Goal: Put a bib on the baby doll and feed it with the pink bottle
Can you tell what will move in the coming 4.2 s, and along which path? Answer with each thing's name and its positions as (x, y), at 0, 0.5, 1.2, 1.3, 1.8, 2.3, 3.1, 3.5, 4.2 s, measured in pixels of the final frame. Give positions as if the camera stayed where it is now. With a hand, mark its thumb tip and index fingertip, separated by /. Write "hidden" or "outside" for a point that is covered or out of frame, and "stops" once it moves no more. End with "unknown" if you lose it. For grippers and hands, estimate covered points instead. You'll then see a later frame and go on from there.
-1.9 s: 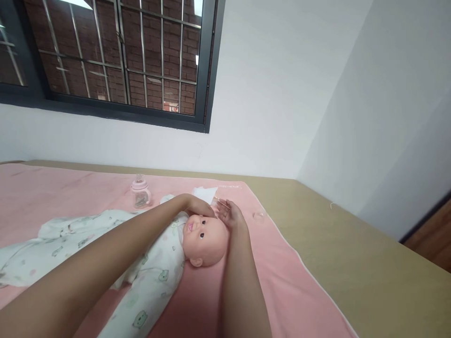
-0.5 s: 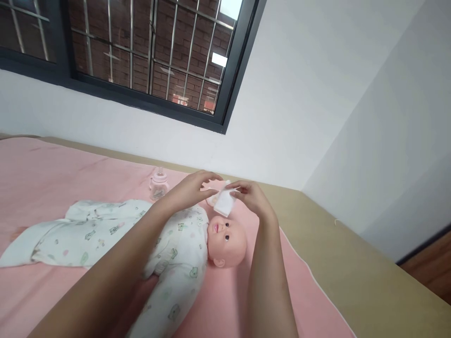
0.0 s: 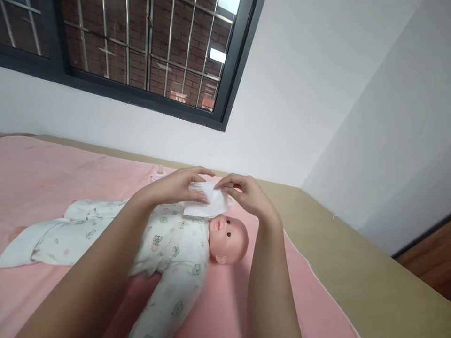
white tissue: (206, 200) (203, 189) (213, 209) (214, 209) (210, 209) (211, 214) (212, 220) (213, 221) (214, 211)
left hand: (211, 203)/(212, 191) (217, 188)/(209, 189) (196, 210)/(211, 221) (196, 210)/(210, 220) (196, 211)/(210, 220) (197, 213)/(212, 225) (197, 217)/(213, 231) (196, 217)/(214, 232) (203, 213)/(216, 219)
right hand: (225, 189)/(214, 191) (221, 187)/(218, 186) (235, 198)/(232, 201) (233, 199)/(231, 203) (233, 199)/(231, 204) (233, 200)/(230, 202) (229, 202)/(231, 207) unknown

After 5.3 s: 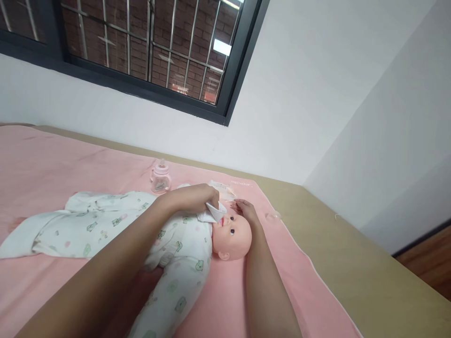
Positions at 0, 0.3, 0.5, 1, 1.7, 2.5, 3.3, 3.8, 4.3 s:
white tissue: (214, 212) (216, 215) (217, 217) (219, 217) (212, 187) (243, 196) (221, 188) stops
left hand: (200, 210)/(214, 223) (198, 211)/(211, 225) (199, 211)/(211, 226) (203, 209)/(211, 223) (201, 180)/(208, 183) (171, 157)/(172, 157) (163, 161)/(163, 165) (145, 147)/(144, 141) (152, 141)/(138, 127)
right hand: (234, 202)/(235, 202) (233, 203)/(234, 202) (234, 202)/(235, 203) (236, 199)/(237, 199) (220, 193)/(219, 178) (247, 186)/(248, 184) (232, 193)/(229, 190) (268, 204)/(265, 199) (266, 213)/(280, 211)

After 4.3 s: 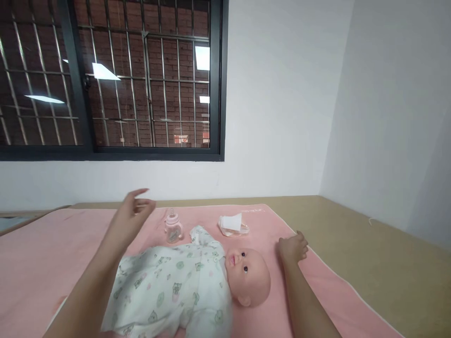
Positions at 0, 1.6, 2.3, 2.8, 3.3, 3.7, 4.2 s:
pink baby bottle: (173, 226) (174, 223) (195, 243) (195, 246) (194, 256) stops
clear bottle cap: hidden hidden (243, 200) (205, 218) (205, 222) stops
left hand: (158, 204)/(148, 192) (180, 223)/(174, 219) (200, 242)/(197, 222) (204, 247)/(187, 215) (206, 256)/(191, 220) (203, 260)/(188, 214) (204, 258)/(193, 217)
right hand: (285, 240)/(300, 233) (287, 241)/(295, 230) (246, 199)/(243, 191) (204, 245)/(202, 201) (196, 277)/(199, 210) (192, 275)/(196, 209) (193, 272)/(197, 210)

